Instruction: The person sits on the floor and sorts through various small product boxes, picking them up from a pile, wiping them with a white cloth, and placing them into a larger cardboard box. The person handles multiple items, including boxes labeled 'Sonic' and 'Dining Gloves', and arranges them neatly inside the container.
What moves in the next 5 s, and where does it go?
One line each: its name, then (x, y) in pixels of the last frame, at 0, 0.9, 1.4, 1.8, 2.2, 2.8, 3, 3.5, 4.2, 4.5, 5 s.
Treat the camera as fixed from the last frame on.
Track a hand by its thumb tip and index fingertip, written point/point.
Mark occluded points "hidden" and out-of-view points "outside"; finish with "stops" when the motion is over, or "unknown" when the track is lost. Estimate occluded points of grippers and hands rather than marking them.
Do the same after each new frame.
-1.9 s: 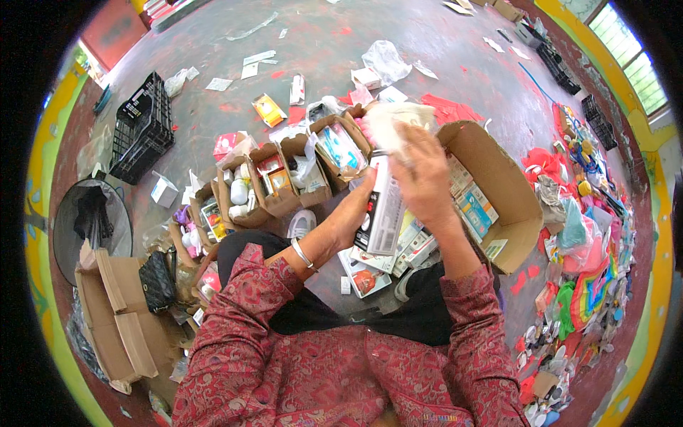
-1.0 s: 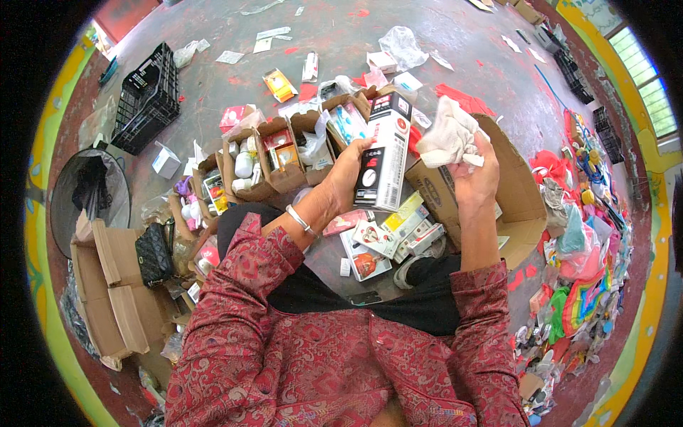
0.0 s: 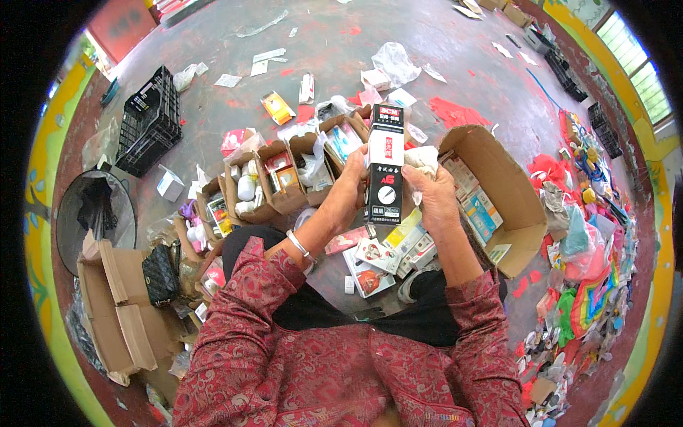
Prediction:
white cloth: (422, 162) (400, 203) (344, 167) (406, 177) (390, 175) (423, 198) (423, 213) (420, 212) (528, 223) (508, 258) (484, 270)
tall black and white product box: (385, 163) (339, 136) (346, 153) (352, 164) (368, 175) (382, 146) (405, 159) (405, 155) (561, 193) (521, 225) (494, 244)
left hand: (366, 154)/(377, 150) (321, 126)/(361, 128) (334, 141)/(364, 134) (341, 151)/(366, 150) (356, 154)/(375, 152) (359, 138)/(390, 143) (382, 150)/(394, 147) (382, 143)/(394, 144) (385, 171)/(390, 179) (379, 193)/(380, 197) (381, 200)/(378, 206)
right hand: (407, 167)/(406, 157) (424, 182)/(415, 184) (366, 203)/(353, 192) (422, 186)/(420, 161) (395, 191)/(397, 180) (422, 165)/(429, 187) (412, 168)/(410, 174) (415, 174)/(420, 177) (531, 187)/(529, 199) (507, 231)/(515, 239) (480, 251)/(487, 255)

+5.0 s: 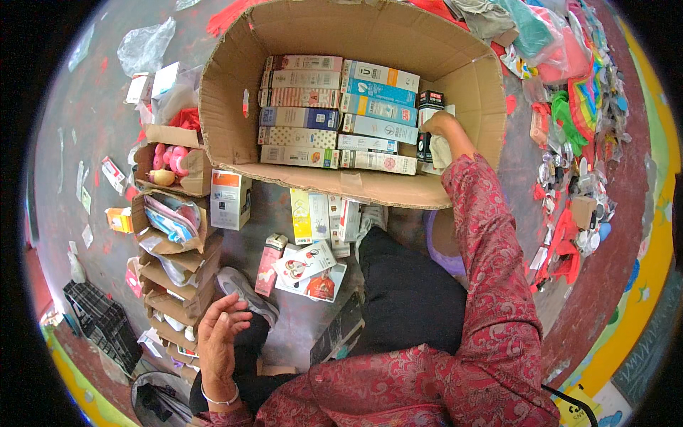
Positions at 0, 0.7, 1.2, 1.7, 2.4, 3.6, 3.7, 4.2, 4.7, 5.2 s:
white cloth: (441, 151) (438, 149) (439, 109) (292, 244) (314, 257) (340, 230) (343, 228) (295, 278) (276, 365) (251, 397)
tall black and white product box: (429, 125) (421, 149) (427, 153) stops
slim red and white product box: (350, 219) (350, 219) (350, 219) (350, 219) (350, 219) (343, 200) (341, 204) (215, 329) (206, 412) (180, 403)
flat white pack with heart picture: (306, 262) (306, 262) (306, 262) (306, 262) (294, 248) (308, 221) stops
left hand: (224, 311)/(233, 296) (238, 319)/(247, 305) (214, 318)/(217, 295) (173, 352)/(173, 319) (185, 369)/(183, 348) (198, 341)/(203, 319) (193, 343)/(199, 320) (178, 338)/(173, 304) (182, 341)/(218, 321) (155, 335)/(180, 307)
right hand: (419, 133)/(431, 126) (430, 117)/(432, 114) (424, 73)/(434, 81) (258, 230)/(250, 213) (312, 260)/(312, 238) (341, 204)/(352, 198) (342, 206)/(349, 199) (243, 273)/(237, 241) (207, 349)/(213, 322) (238, 402)/(240, 388)

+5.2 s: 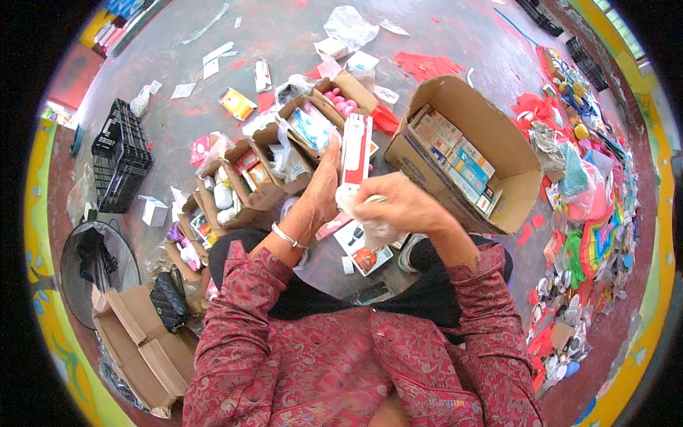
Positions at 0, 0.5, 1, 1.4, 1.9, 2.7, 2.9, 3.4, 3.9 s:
white cloth: (370, 217) (397, 149) (387, 119) (392, 208) (405, 189) (424, 162) (375, 219) (504, 187) (492, 204)
slim red and white product box: (355, 156) (385, 197) (364, 169) (323, 145) (328, 143) (344, 159) (349, 154) (507, 145) (506, 177)
left hand: (336, 136)/(364, 145) (383, 203)/(392, 163) (342, 150)/(373, 154) (305, 131)/(336, 132) (312, 130)/(341, 138) (322, 139)/(359, 145) (330, 140)/(355, 144) (349, 154)/(364, 160) (355, 181)/(357, 187)
right hand: (360, 211)/(361, 210) (401, 141)/(404, 142) (380, 125)/(385, 122) (377, 166)/(385, 170) (329, 204)/(337, 166) (421, 126)/(423, 127) (346, 169)/(356, 173) (501, 153)/(501, 157) (497, 181)/(505, 185)

